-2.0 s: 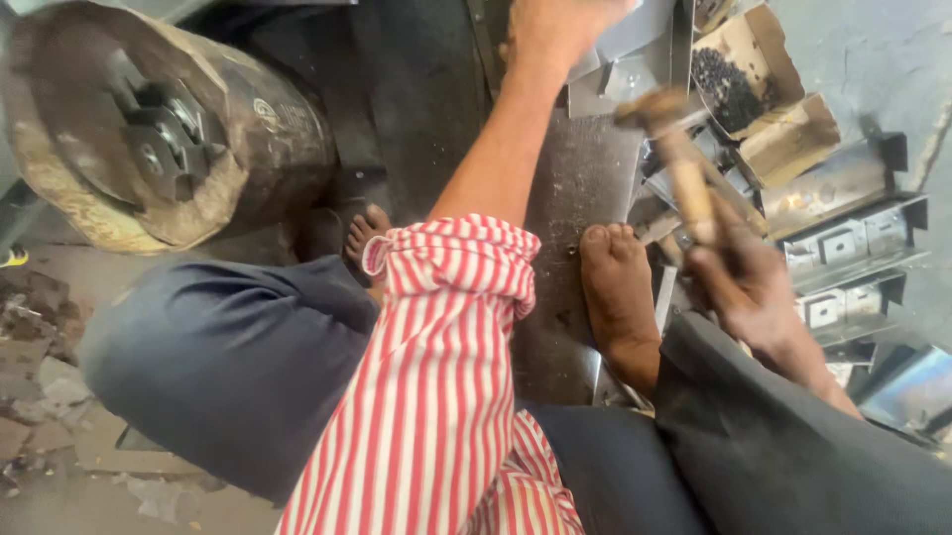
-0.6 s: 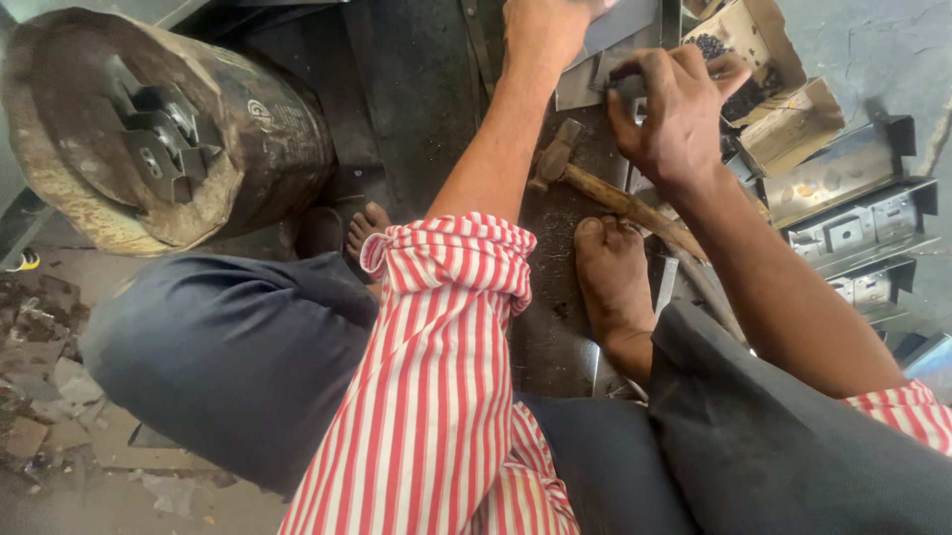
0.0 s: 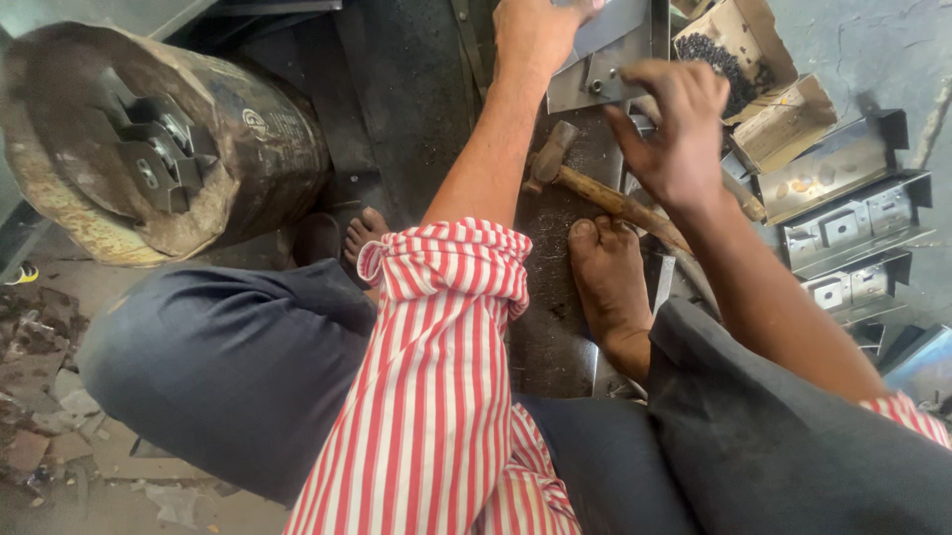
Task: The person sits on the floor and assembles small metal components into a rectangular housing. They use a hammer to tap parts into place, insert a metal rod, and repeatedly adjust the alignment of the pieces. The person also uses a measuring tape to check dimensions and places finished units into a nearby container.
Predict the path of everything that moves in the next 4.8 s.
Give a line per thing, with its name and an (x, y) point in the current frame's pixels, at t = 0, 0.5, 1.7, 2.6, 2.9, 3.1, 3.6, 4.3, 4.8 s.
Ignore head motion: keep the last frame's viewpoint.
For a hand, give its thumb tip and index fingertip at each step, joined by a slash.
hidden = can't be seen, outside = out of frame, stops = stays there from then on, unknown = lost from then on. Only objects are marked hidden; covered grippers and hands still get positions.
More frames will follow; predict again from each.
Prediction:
small wooden-handled hammer: (602, 193) (864, 225) (583, 170) (787, 208) (936, 209) (713, 159) (664, 148) (632, 260) (678, 226)
hexagonal metal plate with bent tab: (610, 24) (614, 16) outside outside outside (607, 5) (619, 27) (586, 14) (571, 1)
left hand: (602, 2)/outside outside outside outside outside outside (614, 0)/outside (551, 36)/(525, 4) (564, 33)/(539, 16)
right hand: (615, 114)/(634, 85) (754, 241)/(731, 231) (588, 110)/(599, 101) (745, 249)/(756, 220) (714, 231)/(725, 215) (698, 234)/(708, 220) (689, 243)/(691, 233) (582, 242)/(582, 247) (580, 229)/(591, 223)

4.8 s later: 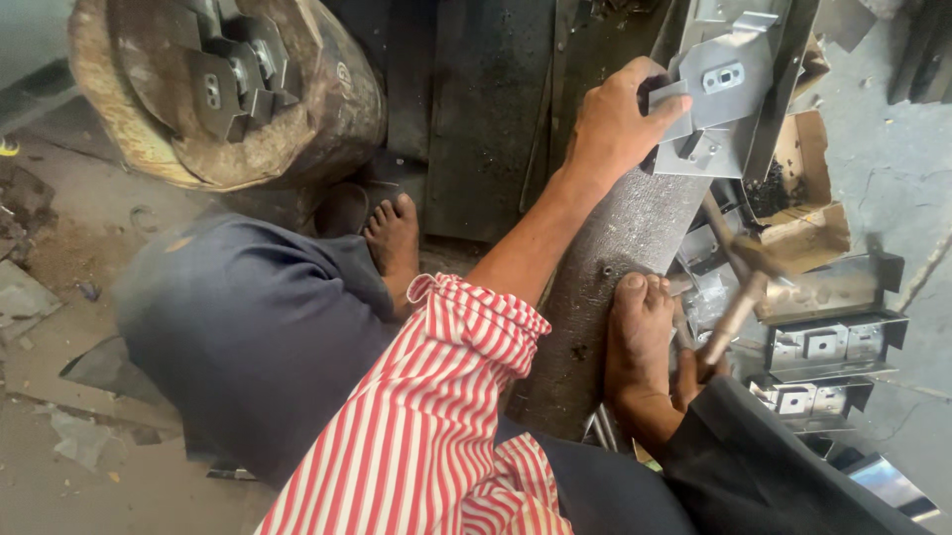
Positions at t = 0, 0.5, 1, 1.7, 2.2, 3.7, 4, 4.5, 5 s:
small wooden-handled hammer: (736, 312) (804, 213) (800, 251) (657, 321) stops
hexagonal metal plate with bent tab: (720, 80) (721, 89) (718, 74) (518, 34) (243, 72) (257, 63) stops
rectangular metal housing: (729, 89) (729, 89) (729, 89) (729, 89) (730, 74) (844, 290) stops
left hand: (684, 105)/(663, 82) (681, 99)/(656, 82) (680, 105)/(656, 91) outside outside (615, 281)/(636, 253) (583, 259)/(588, 252) (573, 225)/(570, 209) (617, 220)/(616, 206)
right hand: (642, 285)/(645, 283) (744, 293)/(790, 247) (742, 295)/(796, 264) (683, 290)/(687, 282) (768, 125)/(763, 125) (790, 266)/(793, 257) (587, 339)/(569, 320) (581, 333)/(574, 317) (626, 316)/(621, 297)

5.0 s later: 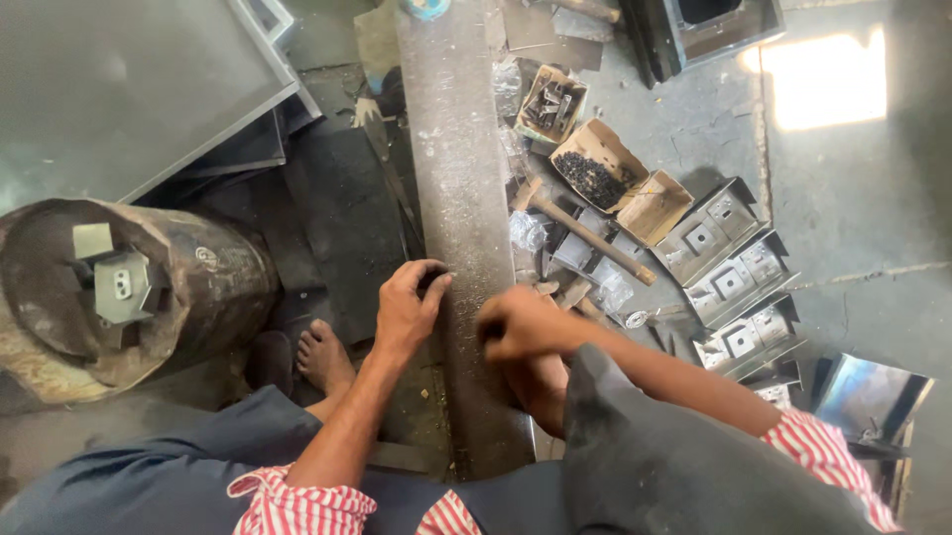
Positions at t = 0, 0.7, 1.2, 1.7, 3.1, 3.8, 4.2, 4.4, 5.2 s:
flat rectangular metal sheet: (558, 40) (558, 40) (558, 40) (558, 40) (558, 40) (487, 88) (499, 96) (496, 100) (557, 77)
left hand: (447, 276)/(443, 266) (457, 153)/(419, 132) (439, 102)/(421, 121) (441, 69)/(359, 37) (440, 103)/(364, 80) (439, 106)/(364, 80) (439, 103)/(365, 78) (439, 100)/(364, 75) (428, 105)/(350, 64)
right hand: (494, 344)/(485, 331) (609, 231)/(614, 224) (604, 211)/(610, 204) (518, 112)/(529, 106) (480, 79)/(498, 40) (492, 118)/(501, 77) (507, 135)/(532, 104) (507, 138)/(530, 111) (566, 102)/(573, 95)

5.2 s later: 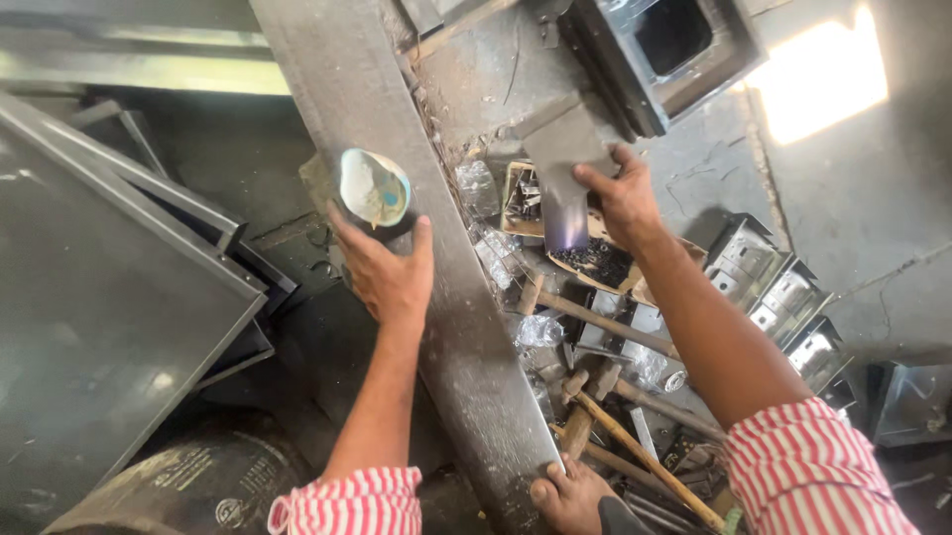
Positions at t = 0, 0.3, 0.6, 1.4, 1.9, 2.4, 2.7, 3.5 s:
small wooden-handled hammer: (632, 446) (632, 446) (632, 446) (632, 446) (622, 414) (565, 407) stops
flat rectangular metal sheet: (568, 171) (583, 400) outside (494, 442) (512, 439) (529, 449) (539, 446) (545, 469)
left hand: (426, 224)/(332, 206) (448, 336)/(420, 306) (447, 406)/(429, 377) (427, 437)/(417, 425) (442, 443)/(432, 432) (455, 452)/(445, 438) (461, 452)/(451, 440) (462, 453)/(451, 445)
right hand: (580, 172)/(587, 152) (561, 320)/(559, 300) (562, 409)/(569, 370) (614, 477)/(628, 451) (638, 459)/(639, 445) (595, 435)/(596, 414) (597, 434)/(599, 425) (594, 426)/(596, 427)

